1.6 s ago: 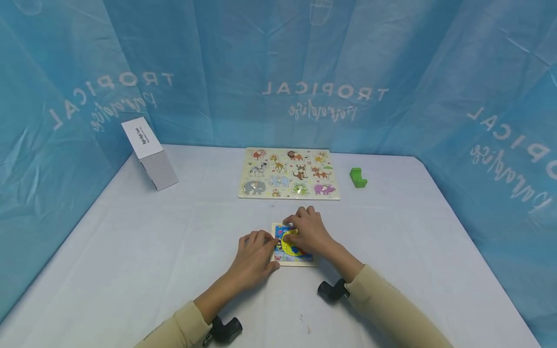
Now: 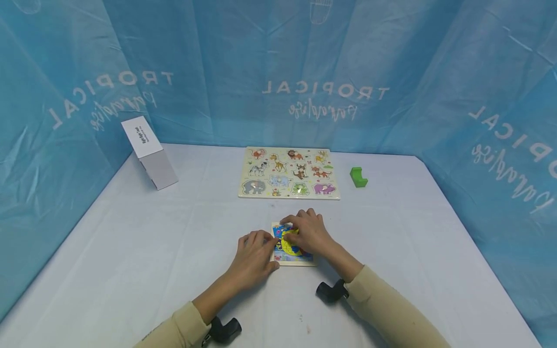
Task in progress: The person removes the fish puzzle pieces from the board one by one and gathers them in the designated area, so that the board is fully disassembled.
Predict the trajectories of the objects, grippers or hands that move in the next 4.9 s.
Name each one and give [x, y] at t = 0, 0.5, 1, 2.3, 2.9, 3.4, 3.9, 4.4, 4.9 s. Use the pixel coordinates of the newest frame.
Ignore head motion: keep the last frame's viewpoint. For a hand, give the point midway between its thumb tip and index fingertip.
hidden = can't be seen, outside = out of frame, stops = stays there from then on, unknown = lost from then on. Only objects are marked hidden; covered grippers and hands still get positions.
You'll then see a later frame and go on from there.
blue corner puzzle piece: [280, 230] [280, 230] [281, 231] [306, 225] [338, 221] [341, 221] [339, 221] [339, 221] hidden
right hand: [277, 230] [277, 230] [277, 231] [305, 224] [335, 219] [337, 218] [336, 219] [334, 219] [311, 226]

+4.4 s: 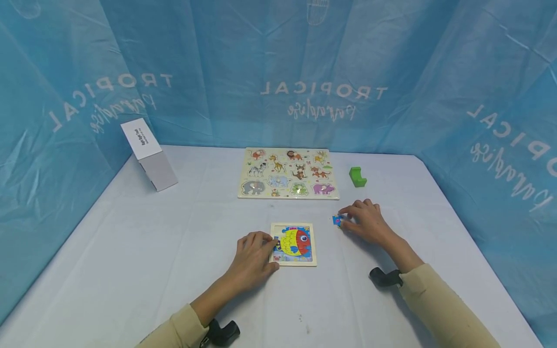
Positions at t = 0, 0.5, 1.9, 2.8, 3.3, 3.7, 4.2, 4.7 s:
left hand: [273, 252] [279, 251] [284, 253] stops
right hand: [333, 219] [310, 226] [285, 234] stops

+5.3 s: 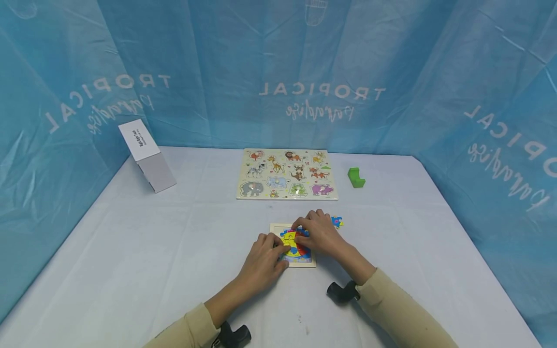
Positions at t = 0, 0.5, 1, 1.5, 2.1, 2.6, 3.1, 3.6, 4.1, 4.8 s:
yellow, blue and red edge puzzle piece: [289, 233] [291, 232] [318, 225] [347, 221] [350, 222] stops
left hand: [284, 254] [283, 255] [283, 255] [283, 255] [283, 254] [283, 255] [282, 254] [291, 253] [298, 254] [298, 254]
right hand: [287, 235] [290, 232] [316, 225] [344, 220] [349, 220] [349, 221] [340, 220] [310, 229] [298, 233] [295, 235]

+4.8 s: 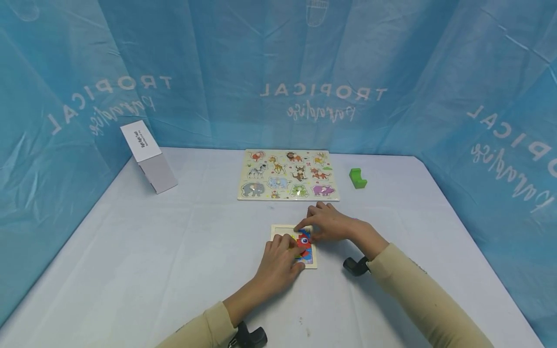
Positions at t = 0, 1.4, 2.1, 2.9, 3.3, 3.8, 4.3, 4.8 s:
blue and red corner puzzle piece: [305, 235] [305, 233] [305, 233] [305, 235] [306, 234] [308, 237] [323, 228] [356, 222]
right hand: [296, 236] [299, 232] [302, 232] [303, 231] [301, 234] [302, 237] [319, 229] [352, 223]

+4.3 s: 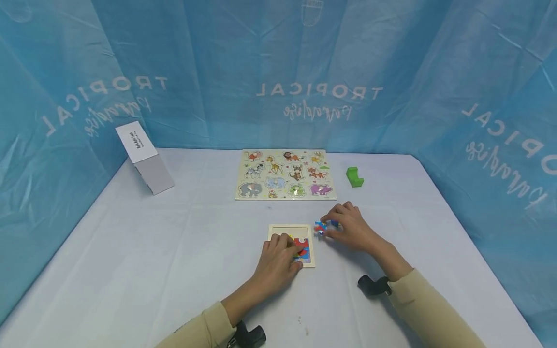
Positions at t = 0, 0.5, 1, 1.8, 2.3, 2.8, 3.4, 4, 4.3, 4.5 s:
blue and red corner puzzle piece: [320, 227] [353, 221] [367, 221] stops
left hand: [296, 254] [296, 254] [296, 254] [296, 254] [283, 249] [268, 242] stops
right hand: [317, 228] [349, 222] [362, 220] [361, 219] [324, 227] [288, 238] [275, 242] stops

